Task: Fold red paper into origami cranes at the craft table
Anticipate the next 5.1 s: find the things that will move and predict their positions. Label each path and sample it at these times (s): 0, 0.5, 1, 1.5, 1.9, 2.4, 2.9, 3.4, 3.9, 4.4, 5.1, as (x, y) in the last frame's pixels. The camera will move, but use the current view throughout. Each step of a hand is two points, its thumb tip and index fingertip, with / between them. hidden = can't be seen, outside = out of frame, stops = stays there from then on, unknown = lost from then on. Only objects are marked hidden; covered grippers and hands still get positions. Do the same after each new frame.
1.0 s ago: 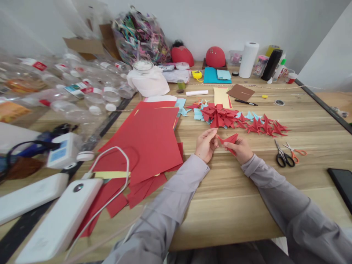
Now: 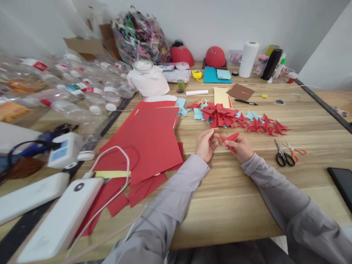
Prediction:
red folded origami paper: (230, 140) (229, 137) (229, 137) (229, 137) (225, 131) (223, 133) (222, 133) (222, 134) (224, 134) (226, 138) (222, 138)
left hand: (216, 129)/(218, 128) (224, 136)/(220, 133) (228, 140)/(224, 133) (226, 139)/(223, 135) (221, 135)/(217, 131) (227, 137)/(224, 135) (227, 137)/(222, 132) (226, 138)/(224, 135) (224, 136)/(221, 126) (226, 135)/(223, 132) (222, 134)/(220, 132)
right hand: (224, 141)/(225, 143) (227, 138)/(225, 138) (227, 139)/(226, 141) (229, 136)/(226, 142) (230, 138)/(227, 134) (226, 140)/(226, 140) (225, 140)/(225, 141) (226, 141)/(224, 143) (230, 134)/(230, 138) (228, 138)/(227, 138) (222, 144)/(226, 138)

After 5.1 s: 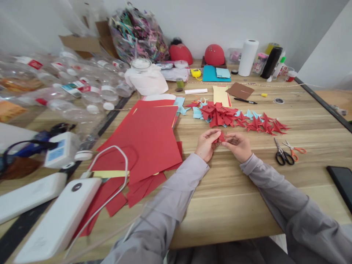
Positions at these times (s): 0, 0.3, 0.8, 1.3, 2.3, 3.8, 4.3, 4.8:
left hand: (222, 133)/(220, 131) (224, 135)/(222, 132) (224, 135)/(222, 133) (224, 134)/(223, 131) (225, 137)/(222, 133) stops
right hand: (221, 143)/(225, 137) (227, 137)/(226, 139) (225, 140)/(227, 135) (225, 140)/(225, 136) (228, 139)/(223, 137) (229, 139)/(226, 139) (226, 139)/(228, 140) (225, 139)/(227, 141)

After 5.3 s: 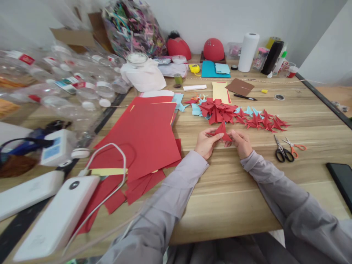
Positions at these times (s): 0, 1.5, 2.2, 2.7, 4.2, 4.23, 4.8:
right hand: (231, 131)/(226, 138) (228, 132)/(227, 139) (227, 132)/(227, 140) (232, 128)/(228, 139) (230, 129)/(231, 134) stops

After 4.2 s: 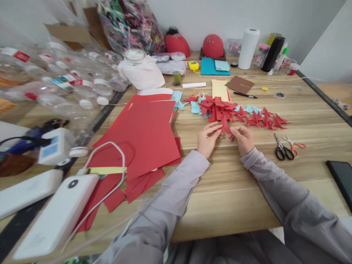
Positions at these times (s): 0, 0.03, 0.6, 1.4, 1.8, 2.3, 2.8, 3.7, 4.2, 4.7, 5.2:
right hand: (230, 127)/(231, 132) (230, 127)/(231, 132) (229, 129)/(232, 134) (225, 134)/(226, 130) (227, 133)/(227, 129) stops

